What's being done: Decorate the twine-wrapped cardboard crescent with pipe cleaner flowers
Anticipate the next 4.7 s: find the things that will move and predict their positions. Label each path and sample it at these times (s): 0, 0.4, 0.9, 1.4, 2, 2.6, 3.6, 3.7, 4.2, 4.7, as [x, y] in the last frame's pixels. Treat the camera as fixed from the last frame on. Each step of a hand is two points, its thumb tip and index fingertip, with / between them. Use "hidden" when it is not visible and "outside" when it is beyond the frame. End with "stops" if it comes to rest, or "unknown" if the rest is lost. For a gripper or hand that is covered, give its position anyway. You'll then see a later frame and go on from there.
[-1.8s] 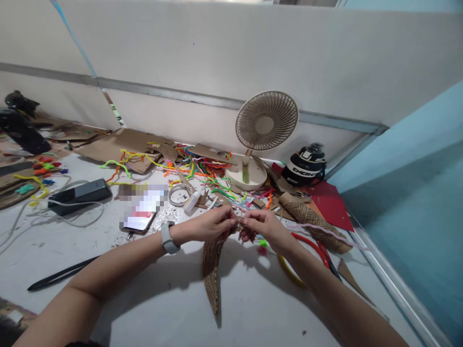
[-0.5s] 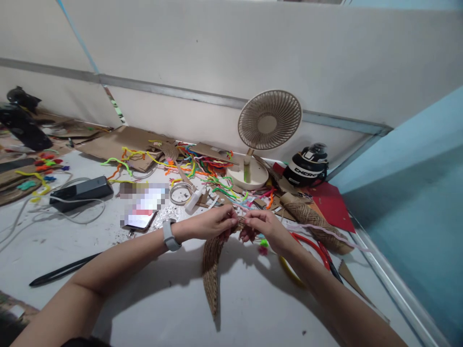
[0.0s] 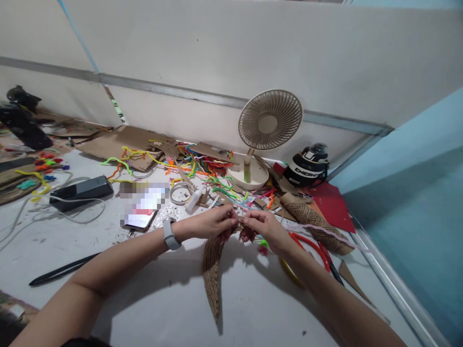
twine-wrapped cardboard crescent: [213, 249] [212, 249] [212, 249] [211, 257] [220, 286] [223, 278] [223, 279] [223, 278] [221, 267] [229, 238]
left hand: [242, 220]/[235, 223] [240, 220]/[234, 224] [240, 219]/[233, 224] [240, 227]/[233, 231] [236, 249]/[237, 253] [242, 243]/[240, 242] [242, 244]/[239, 243] [242, 243]/[238, 242] [241, 235]/[239, 239] [231, 212]/[227, 218]
right hand: [240, 219]/[243, 228] [239, 220]/[242, 228] [240, 221]/[242, 228] [238, 223]/[241, 232] [253, 252]/[248, 260] [254, 243]/[254, 256] [254, 248]/[249, 255] [253, 248]/[249, 255] [252, 239]/[248, 249] [262, 216]/[260, 221]

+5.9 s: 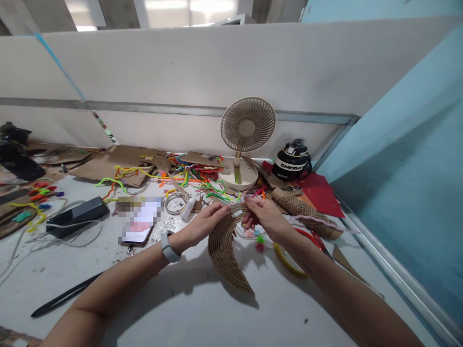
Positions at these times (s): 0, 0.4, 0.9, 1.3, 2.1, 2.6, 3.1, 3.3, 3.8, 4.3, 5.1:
twine-wrapped cardboard crescent: [220, 243] [222, 243] [224, 243] [224, 243] [212, 243] [208, 245] [206, 246] [205, 246] [205, 246] [205, 247] [209, 245]
left hand: [228, 208]/[228, 217] [227, 208]/[228, 213] [229, 214]/[234, 214] [229, 214]/[233, 216] [231, 212]/[229, 212] [231, 216]/[229, 215] stops
right hand: [244, 196]/[243, 212] [236, 207]/[241, 216] [237, 205]/[242, 215] [238, 206]/[242, 214] [240, 210]/[238, 214] [239, 212]/[240, 219] [240, 218]/[242, 222] [239, 218]/[241, 223] [239, 217]/[241, 223] [238, 218]/[239, 224] [236, 217]/[236, 221]

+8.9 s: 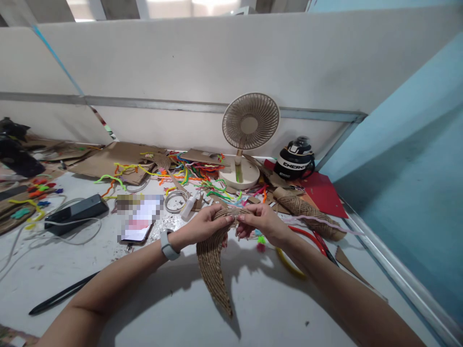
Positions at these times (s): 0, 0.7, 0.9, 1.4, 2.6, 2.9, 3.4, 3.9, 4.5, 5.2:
twine-wrapped cardboard crescent: [209, 248] [209, 248] [209, 248] [209, 248] [206, 247] [207, 224] [210, 202] [218, 208] [218, 208] [224, 201]
left hand: [235, 219]/[230, 222] [234, 219]/[232, 221] [234, 219]/[231, 222] [234, 219]/[234, 221] [230, 223]/[231, 219] [218, 199]/[219, 193] [230, 223]/[229, 223] [228, 232]/[227, 234] [226, 232]/[223, 233] [199, 234]/[212, 234]
right hand: [237, 217]/[236, 222] [237, 216]/[236, 221] [236, 217]/[236, 222] [239, 217]/[238, 223] [239, 220]/[239, 226] [243, 210]/[246, 219] [237, 222]/[233, 221] [240, 234]/[231, 222] [240, 235]/[232, 223] [262, 196]/[265, 205]

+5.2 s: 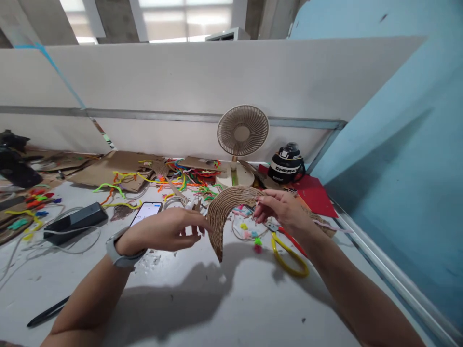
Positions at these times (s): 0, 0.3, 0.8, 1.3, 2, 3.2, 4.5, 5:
twine-wrapped cardboard crescent: [221, 203] [206, 222] [202, 218] [200, 240] [197, 272] [199, 272] [199, 277] [200, 277]
small yellow flower: [244, 226] [244, 226] [244, 226] [244, 226] [244, 226] [243, 226] [225, 242] [225, 242]
left hand: [198, 234]/[210, 234] [208, 196]/[210, 201] [213, 197]/[209, 208] unknown
right hand: [254, 197]/[258, 206] [239, 210]/[243, 219] [243, 205]/[243, 205] [250, 208]/[250, 211] [246, 220]/[247, 221] [245, 226]/[246, 225] [230, 240]/[229, 243] [228, 240]/[228, 241]

